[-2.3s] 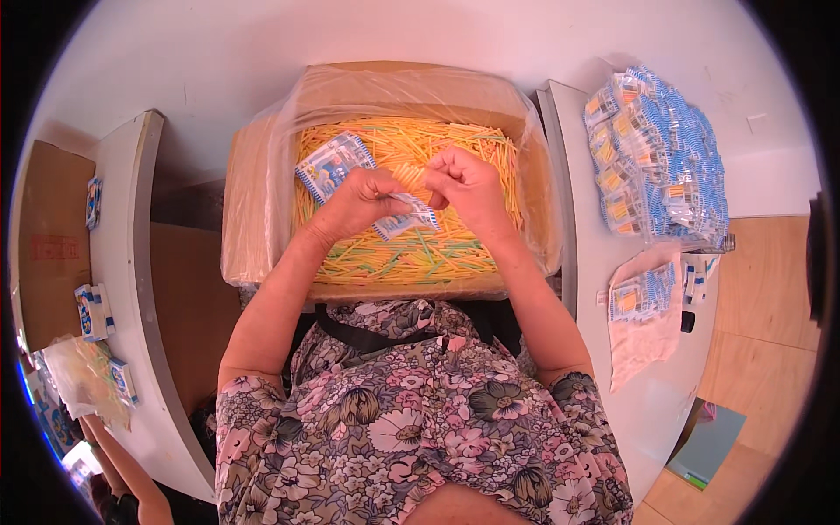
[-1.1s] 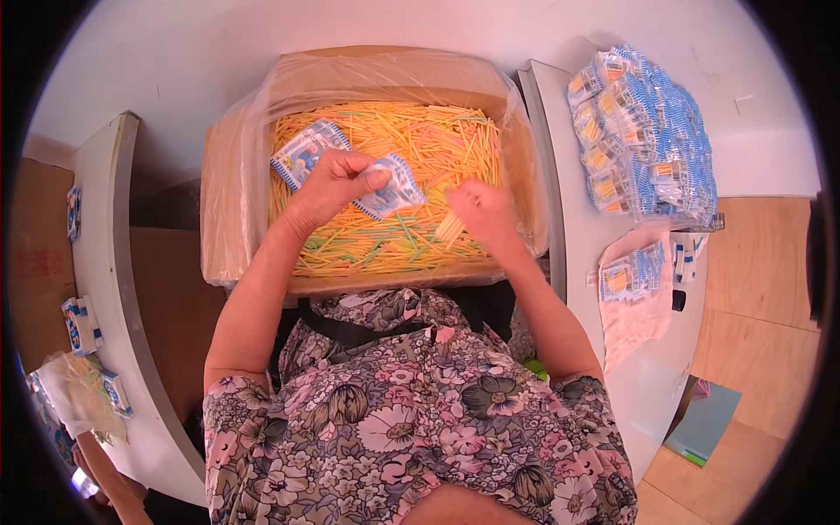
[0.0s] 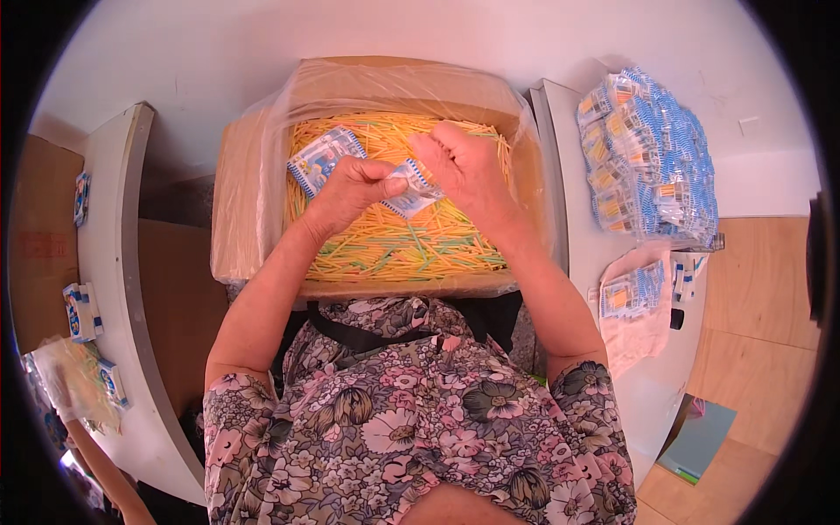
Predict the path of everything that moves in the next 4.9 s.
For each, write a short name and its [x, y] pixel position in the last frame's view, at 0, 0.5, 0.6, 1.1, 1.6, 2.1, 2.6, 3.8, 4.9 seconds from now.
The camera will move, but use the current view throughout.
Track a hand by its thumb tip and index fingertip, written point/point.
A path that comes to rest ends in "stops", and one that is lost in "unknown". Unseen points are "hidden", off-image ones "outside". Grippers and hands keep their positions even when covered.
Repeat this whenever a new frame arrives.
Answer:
blue and white plastic packet: [411, 189] [484, 187] [556, 213] [643, 282] hidden hidden hidden hidden hidden
large stack of filled blue packets: [627, 294] [627, 294] [627, 294] [627, 294] [635, 279] [641, 277] [647, 279] [682, 169] [685, 184]
small stack of filled blue packets: [655, 281] [655, 281] [655, 281] [655, 281] [655, 281] [655, 281] [655, 281] [655, 281] [685, 277]
left hand: [405, 185]/[410, 186] [426, 170]/[428, 169] [416, 157]/[418, 151] [628, 278]/[650, 260] [645, 293]/[673, 264] [650, 289]/[678, 251] [661, 297]/[684, 263] [698, 191]/[711, 191] [700, 212]/[710, 206]
right hand: [422, 145]/[439, 156] [503, 192]/[507, 172] [570, 220]/[576, 201] [651, 283]/[656, 276] [675, 291]/[674, 289] [677, 300]/[683, 278] [668, 299]/[682, 279] [701, 186]/[711, 185] [687, 272]/[696, 276]

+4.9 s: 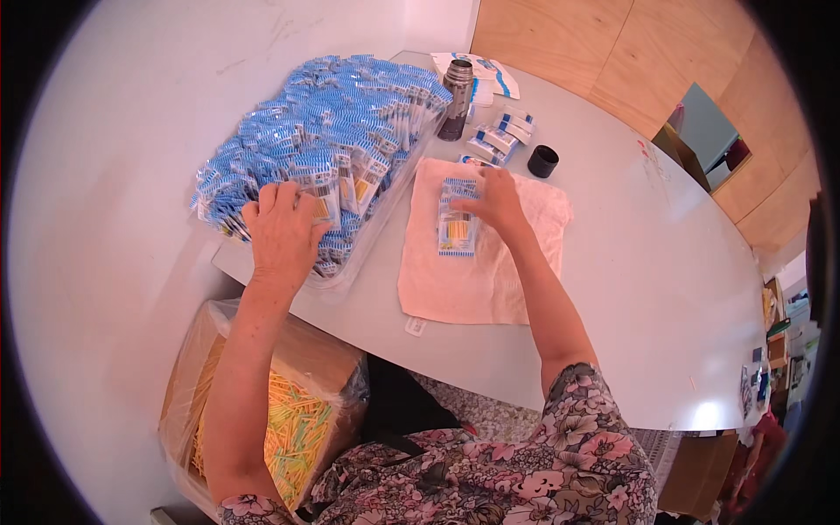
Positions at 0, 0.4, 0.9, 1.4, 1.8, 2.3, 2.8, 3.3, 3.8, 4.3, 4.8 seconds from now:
small stack of filled blue packets: [458, 217] [444, 217] [461, 213] [456, 233] [306, 210] [295, 196] [315, 201] hidden hidden hidden hidden
left hand: [322, 226]/[310, 207] [334, 240]/[330, 220] [393, 312]/[402, 290] [400, 349]/[404, 327] [276, 261]/[257, 237] [255, 249]/[243, 226] [272, 251]/[272, 238] [268, 288]/[263, 271] [227, 503]/[206, 494] [221, 515]/[201, 510] [207, 523]/[201, 521]
right hand: [455, 208]/[474, 179] [437, 211]/[461, 195] [441, 222]/[457, 202] [435, 262]/[439, 233] [281, 249]/[287, 220] [267, 247]/[276, 232] [313, 219]/[323, 198] [314, 258]/[306, 229] [268, 410]/[244, 409] [221, 464]/[206, 468] [207, 514]/[199, 510]

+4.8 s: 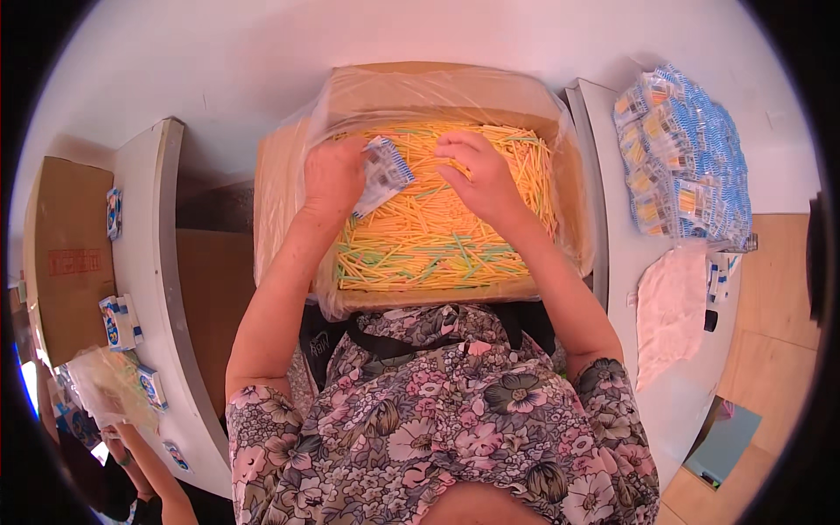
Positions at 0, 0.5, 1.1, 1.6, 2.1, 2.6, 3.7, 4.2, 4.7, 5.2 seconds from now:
blue and white plastic packet: [386, 167] [486, 156] [457, 163] [506, 258] [512, 256] [499, 261] [499, 252] stops
bundle of yellow sticks: hidden hidden hidden hidden [517, 221] [509, 222] [503, 213] [500, 209] [500, 209] [508, 206]
left hand: [361, 155]/[357, 144] [482, 153]/[484, 157] [444, 169]/[436, 170] [493, 243]/[494, 239] [500, 245]/[500, 244] [491, 250]/[491, 246] [493, 242]/[493, 238] [494, 240]/[496, 235] stops
right hand: [441, 167]/[440, 151] [501, 150]/[501, 149] [479, 196]/[482, 195] [521, 225]/[519, 218] [529, 233]/[527, 232] [532, 227]/[520, 213] [532, 208]/[527, 208] [532, 209]/[529, 211] [541, 208]/[543, 209] [496, 204]/[508, 208]

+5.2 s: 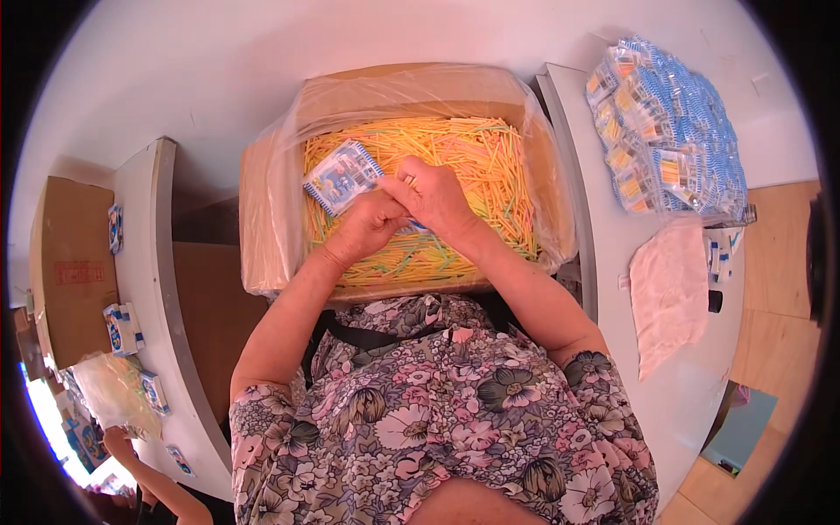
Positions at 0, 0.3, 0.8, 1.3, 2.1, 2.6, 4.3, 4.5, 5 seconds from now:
blue and white plastic packet: [413, 226] [403, 208] [402, 231] [418, 234] [394, 203] [492, 182] [661, 242] stops
bundle of yellow sticks: [407, 182] [459, 231] [439, 206] [422, 193] [419, 176] hidden hidden hidden hidden
blue and white plastic packet: hidden hidden hidden hidden hidden hidden [330, 158] [315, 144] [405, 214]
left hand: [401, 220]/[409, 216] [396, 206]/[401, 205] [397, 229]/[400, 228] [407, 234]/[409, 228] [395, 217]/[403, 210] [406, 189]/[409, 185] [315, 160]/[314, 146] [314, 165]/[305, 151] [392, 217]/[395, 207]
right hand: [387, 182]/[406, 184] [444, 212]/[458, 216] [420, 191]/[438, 200] [398, 190]/[412, 195] [398, 174]/[415, 177] [490, 195]/[497, 179] [393, 190]/[396, 188] [401, 186]/[399, 182] [402, 191]/[406, 185]

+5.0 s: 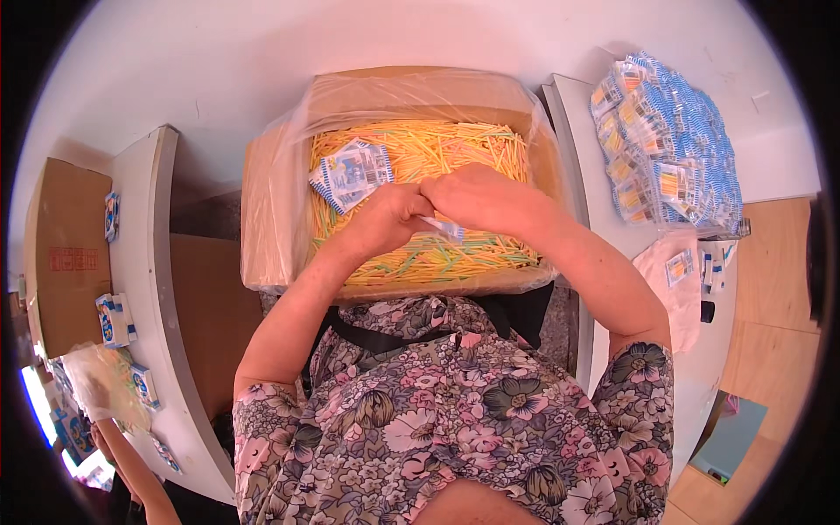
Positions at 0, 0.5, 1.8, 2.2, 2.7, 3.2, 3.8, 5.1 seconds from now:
blue and white plastic packet: [441, 227] [438, 232] [416, 226] [416, 212] [426, 216] [418, 194] [425, 206] [660, 296]
bundle of yellow sticks: hidden [427, 185] [414, 191] [407, 178] [450, 178] [476, 239] [453, 197] hidden
left hand: [428, 228]/[432, 219] [430, 221]/[429, 216] [405, 216]/[405, 211] [405, 209]/[405, 205] [413, 213]/[416, 209] [404, 192]/[412, 189] [418, 213]/[423, 203] [364, 167]/[361, 153]
right hand: [441, 205]/[444, 199] [430, 176]/[426, 180] [444, 192]/[448, 194] [421, 177]/[427, 192] [445, 153]/[452, 164] [465, 211]/[477, 222] [438, 164]/[453, 178] [667, 286]/[668, 282]

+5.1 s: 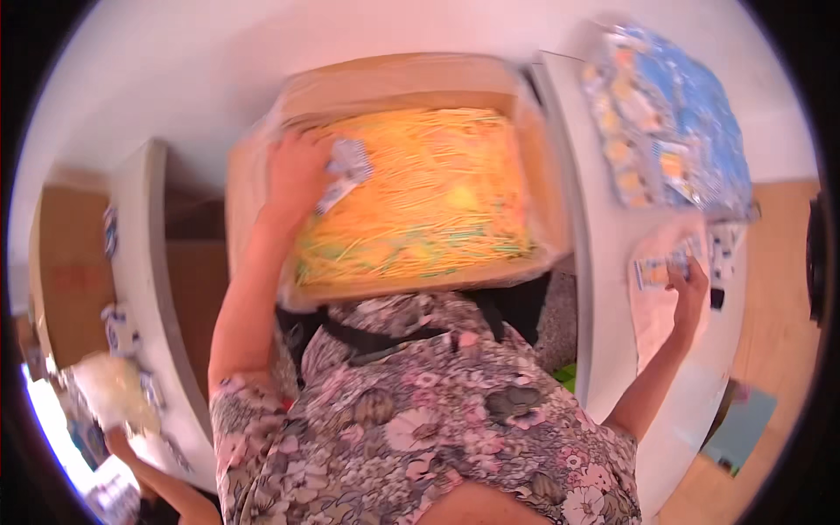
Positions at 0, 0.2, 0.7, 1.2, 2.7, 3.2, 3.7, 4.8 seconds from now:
blue and white plastic packet: [660, 270] [676, 250] [695, 266] [662, 265] stops
blue and white plastic packet: [348, 157] [371, 154] [344, 129] [327, 139] [385, 240] [385, 222] [382, 223] [399, 200]
bundle of yellow sticks: hidden hidden hidden hidden hidden [365, 179] [377, 168] [451, 215]
left hand: [326, 171]/[320, 158] [353, 169]/[351, 144] [336, 154]/[337, 137] [323, 149]/[335, 142] [375, 228]/[382, 214] [368, 214]/[371, 206] [377, 209]/[382, 200] [387, 206]/[393, 198]
right hand: [667, 260]/[667, 255] [687, 249]/[688, 249] [700, 255]/[709, 247] [430, 180]/[432, 174] [397, 202]/[397, 193] [368, 169]/[367, 145] [347, 170]/[366, 167] [433, 181]/[445, 193]

